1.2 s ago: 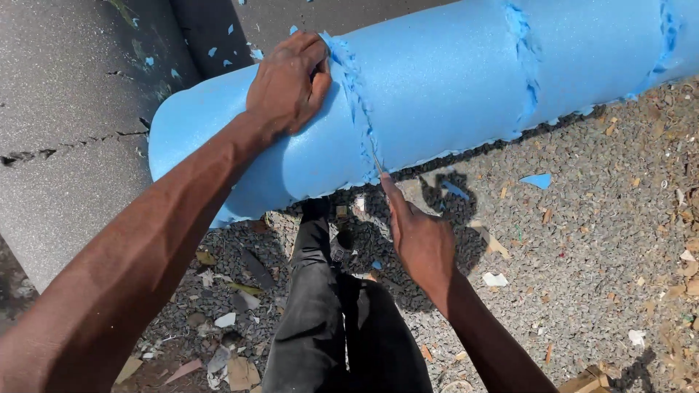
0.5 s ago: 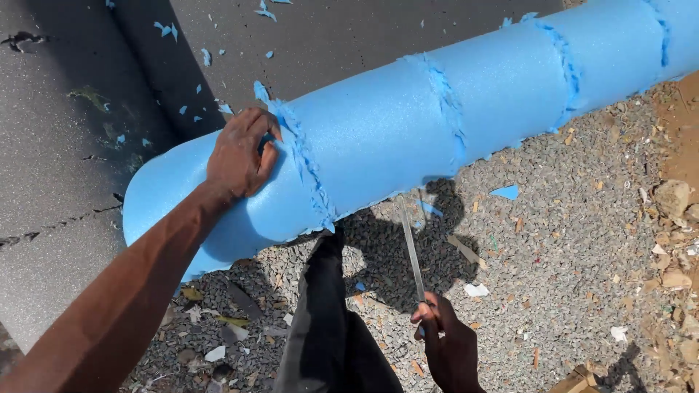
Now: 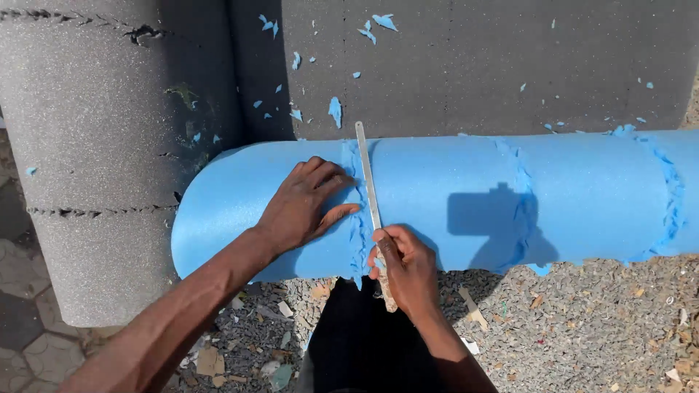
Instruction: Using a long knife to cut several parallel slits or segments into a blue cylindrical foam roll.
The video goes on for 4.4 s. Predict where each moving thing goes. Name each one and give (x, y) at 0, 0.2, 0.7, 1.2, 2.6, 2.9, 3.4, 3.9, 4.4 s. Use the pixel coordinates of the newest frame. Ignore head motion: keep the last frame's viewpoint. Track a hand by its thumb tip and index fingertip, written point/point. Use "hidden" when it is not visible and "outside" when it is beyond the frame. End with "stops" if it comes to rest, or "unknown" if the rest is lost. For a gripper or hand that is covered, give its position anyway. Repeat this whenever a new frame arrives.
long knife with wrapped handle: (375, 216) (368, 231) (364, 281) (384, 147) hidden (538, 143) (551, 151) (559, 149) (634, 155)
torn blue foam scrap: hidden hidden hidden hidden (338, 94) (261, 244) hidden hidden hidden
left hand: (352, 200)/(350, 189) (347, 198)/(351, 200) (335, 172)/(337, 172) (350, 149)/(334, 152) (330, 87)/(330, 92) (268, 175)/(263, 171) (542, 184)/(522, 170) (529, 188)/(522, 173) (569, 189)/(555, 173)
right hand: (387, 235)/(375, 241) (375, 255)/(367, 263) (375, 308)/(371, 318) (389, 149)/(387, 164) unknown

